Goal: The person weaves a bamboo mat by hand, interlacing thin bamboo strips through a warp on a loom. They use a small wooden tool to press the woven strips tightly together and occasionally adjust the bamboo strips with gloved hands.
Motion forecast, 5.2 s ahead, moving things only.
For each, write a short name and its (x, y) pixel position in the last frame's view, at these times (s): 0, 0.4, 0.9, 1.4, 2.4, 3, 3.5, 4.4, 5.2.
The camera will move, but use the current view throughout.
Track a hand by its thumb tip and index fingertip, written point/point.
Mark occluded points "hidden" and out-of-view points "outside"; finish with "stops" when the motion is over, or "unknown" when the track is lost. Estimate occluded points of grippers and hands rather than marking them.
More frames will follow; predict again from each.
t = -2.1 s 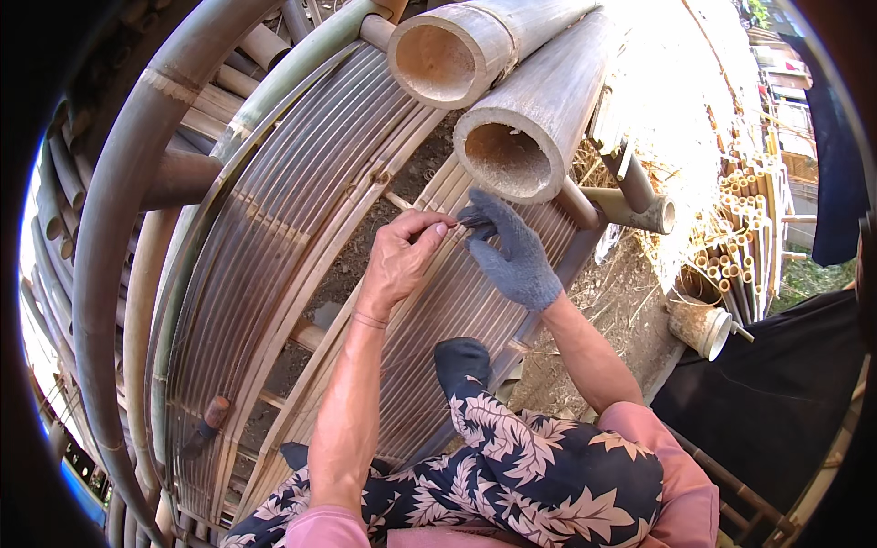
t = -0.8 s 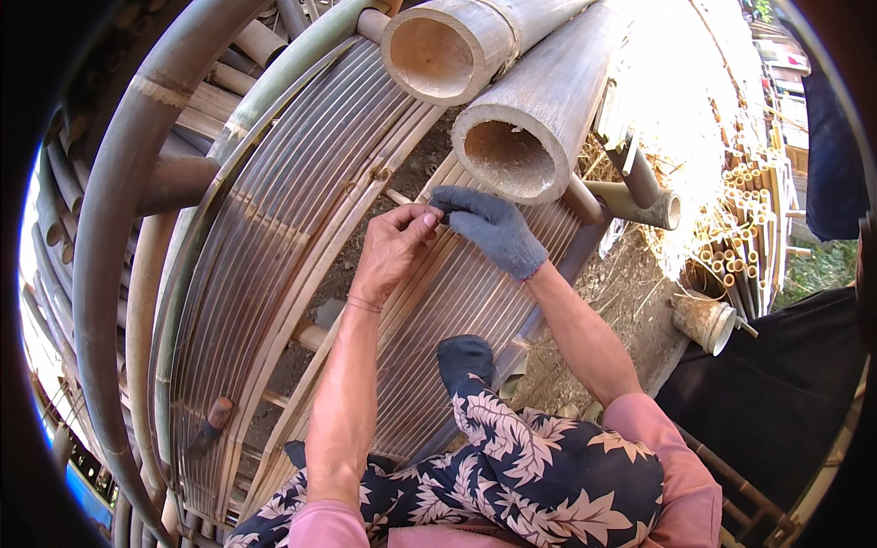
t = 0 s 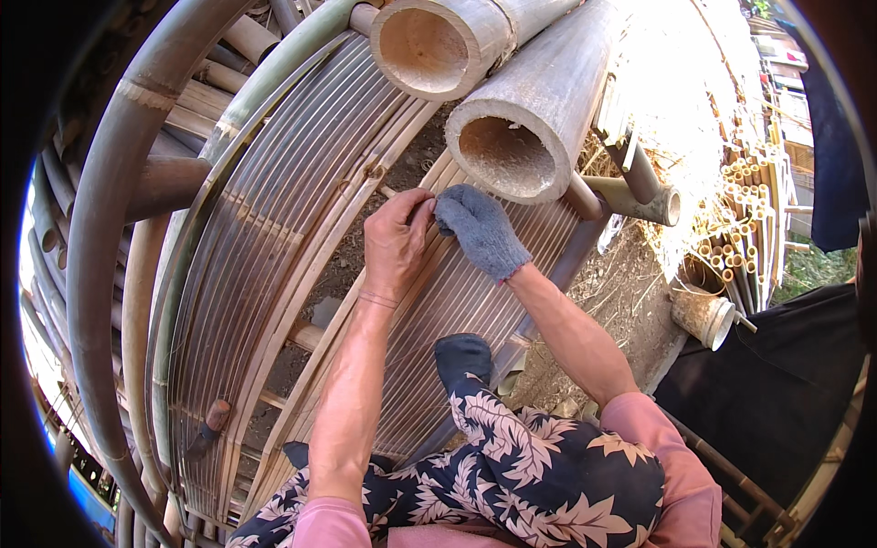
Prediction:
thin binding cord: (434, 208) (438, 205) (429, 210) (442, 213) (522, 260) (451, 220) (434, 214) (392, 218) (456, 212)
left hand: (431, 203)/(428, 195) (420, 200)/(422, 201) (423, 197)/(431, 208) (413, 190)/(416, 203) (568, 298)/(557, 298) (393, 208)/(386, 212) (404, 220)/(403, 221) (374, 227)/(372, 224) (439, 207)/(431, 206)
right hand: (441, 201)/(439, 210) (452, 197)/(458, 186) (438, 213)/(435, 200) (464, 186)/(469, 169) (618, 192)/(573, 216) (504, 156)/(489, 156) (441, 223)/(448, 213) (397, 195)/(414, 190) (469, 212)/(466, 180)

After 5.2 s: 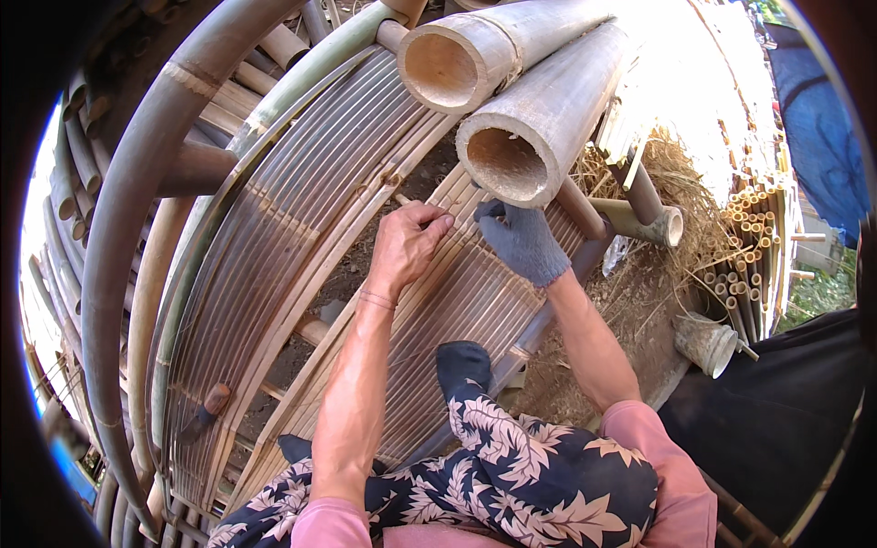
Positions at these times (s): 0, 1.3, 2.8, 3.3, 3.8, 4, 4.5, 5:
thin binding cord: (465, 223) (446, 215) (439, 209) (436, 210) (456, 211) (454, 227) (447, 219) (554, 245)
left hand: (450, 217)/(442, 216) (436, 213)/(439, 220) (430, 203)/(432, 207) (434, 204)/(434, 201) (449, 206)/(447, 206) (445, 221)/(442, 220) (408, 198)/(397, 181) (516, 264)/(505, 255)
right hand: (477, 224)/(476, 194) (456, 200)/(446, 197) (451, 210)/(450, 199) (446, 207)/(445, 202) (469, 204)/(471, 202) (471, 206)/(474, 201) (467, 236)/(470, 218) (677, 225)/(669, 231)

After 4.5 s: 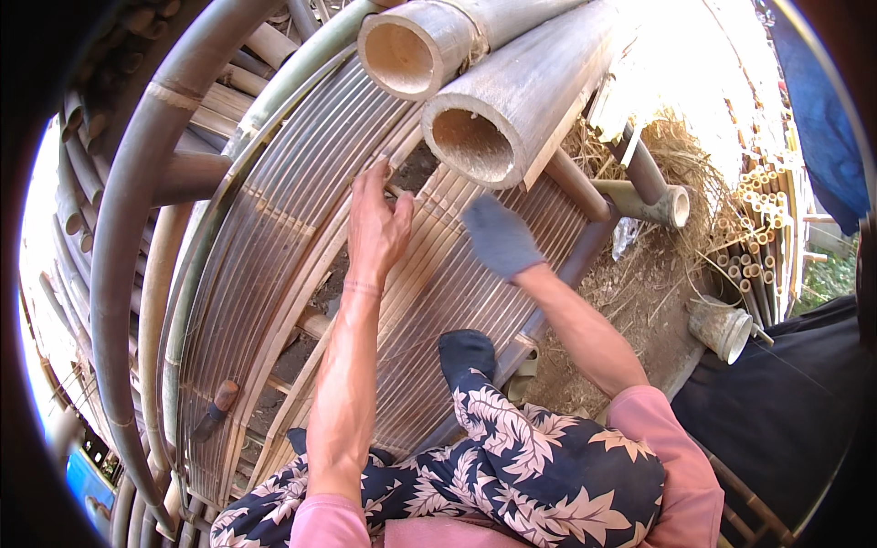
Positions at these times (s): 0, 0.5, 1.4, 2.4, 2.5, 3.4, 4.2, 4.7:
thin binding cord: (444, 208) (553, 229) (437, 216) hidden hidden hidden hidden hidden
thin binding cord: hidden hidden hidden hidden hidden (335, 384) (316, 361) (312, 424)
left hand: (401, 189)/(390, 173) (516, 251)/(505, 242) (409, 222)/(408, 231) (407, 303)/(399, 280) (381, 367)/(381, 347) (291, 391)/(286, 388) (303, 371)/(305, 370) (282, 406)/(291, 401)
right hand: (465, 224)/(467, 206) (681, 204)/(672, 211) (449, 182)/(457, 169) (521, 202)/(519, 216) (604, 198)/(588, 205) (372, 372)/(381, 360) (316, 363)/(324, 354) (373, 457)/(373, 451)

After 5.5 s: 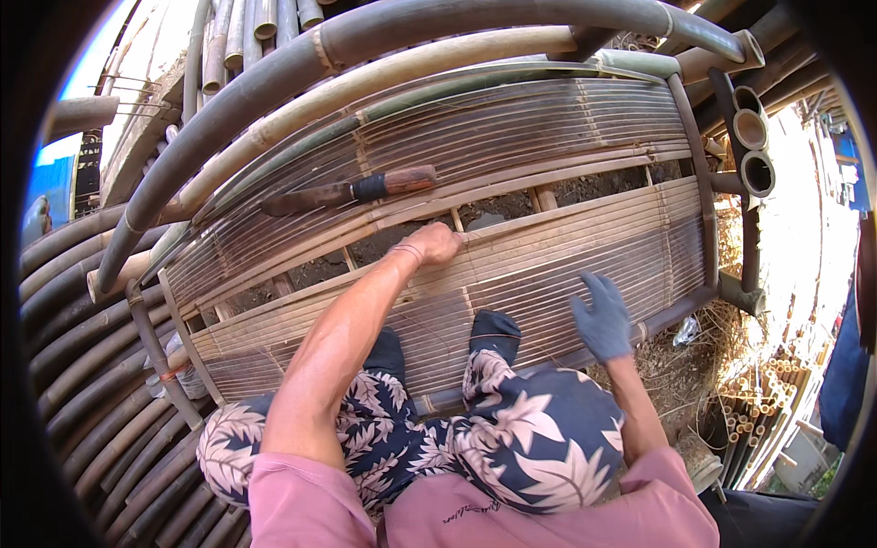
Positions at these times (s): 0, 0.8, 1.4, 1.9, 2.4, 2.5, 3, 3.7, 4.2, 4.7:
thin binding cord: (514, 281) (471, 256) (468, 261) (471, 249) (462, 254) (478, 259) stops
thin binding cord: hidden hidden hidden hidden hidden hidden hidden (423, 305) (376, 283) (382, 288)
left hand: (461, 236)/(448, 248) (461, 250)/(455, 251) (461, 249)/(455, 254) (460, 248)/(454, 251) (458, 256)/(453, 252) (458, 257)/(453, 255) (390, 299)/(398, 290) (415, 337)/(411, 332) (367, 294)/(361, 282) (365, 284)/(358, 282)
right hand: (579, 300)/(587, 278) (481, 265)/(496, 269) (483, 261)/(489, 276) (487, 243)/(500, 253) (458, 272)/(470, 279) (491, 261)/(502, 279) (500, 255)/(506, 260) (433, 285)/(437, 280) (388, 250)/(390, 265) (392, 294)/(413, 300)

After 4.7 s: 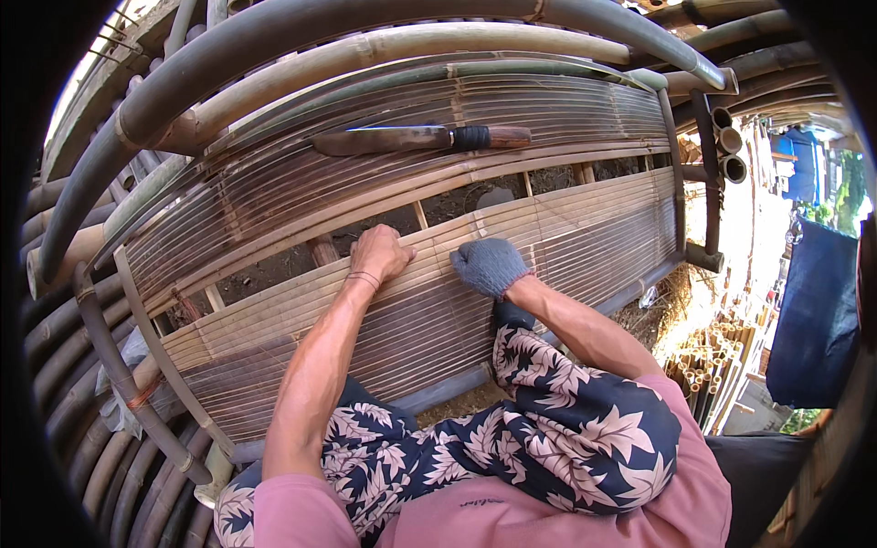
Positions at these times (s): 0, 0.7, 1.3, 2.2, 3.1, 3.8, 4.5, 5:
thin binding cord: (434, 252) (459, 252) (580, 206) (423, 231) (524, 289) (435, 244) (439, 245) (441, 250)
left hand: (414, 248)/(398, 248) (462, 260)/(466, 224) (442, 225)/(442, 206) (411, 232)/(402, 234) (413, 223)/(405, 227) (418, 245)/(409, 248) (420, 245)/(415, 242) (419, 242)/(415, 236)
right hand: (455, 256)/(468, 264) (460, 262)/(469, 267) (761, 175)/(753, 162) (433, 234)/(429, 215) (718, 450)/(719, 456) (439, 247)/(450, 257) (448, 256)/(464, 265) (465, 260)/(475, 271)

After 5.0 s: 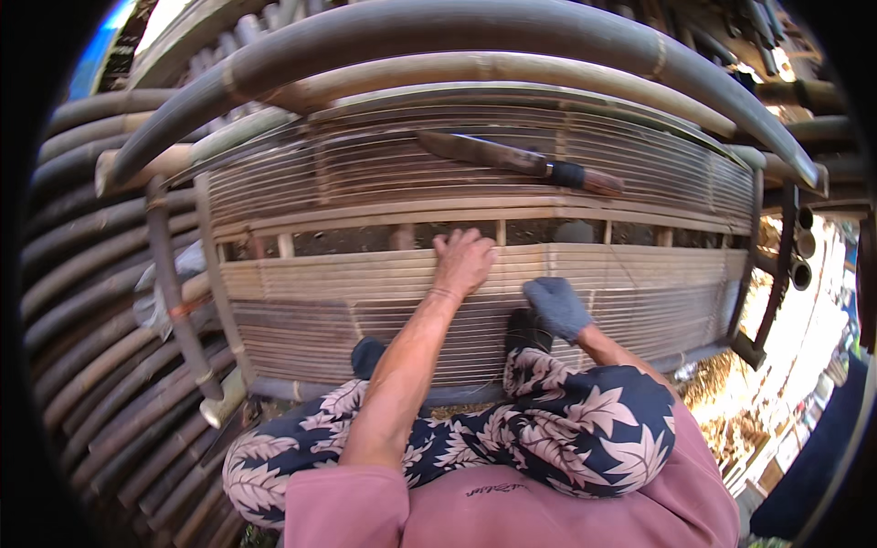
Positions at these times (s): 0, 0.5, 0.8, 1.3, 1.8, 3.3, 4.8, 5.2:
thin binding cord: hidden hidden hidden (361, 302) (299, 298) (316, 257) (369, 325) (451, 300)
left hand: (492, 254)/(490, 247) (325, 279)/(324, 269) (295, 323)/(305, 308) (333, 335)/(335, 326) (298, 298)/(292, 292) (292, 241)/(295, 239) (300, 255)/(304, 254) (301, 255)/(306, 256)
right hand: (529, 285)/(534, 298) (664, 326)/(659, 327) (660, 327)/(663, 312) (379, 299)/(409, 281) (297, 289)/(313, 292) (337, 251)/(343, 247) (472, 478)/(505, 509) (616, 515)/(643, 507)

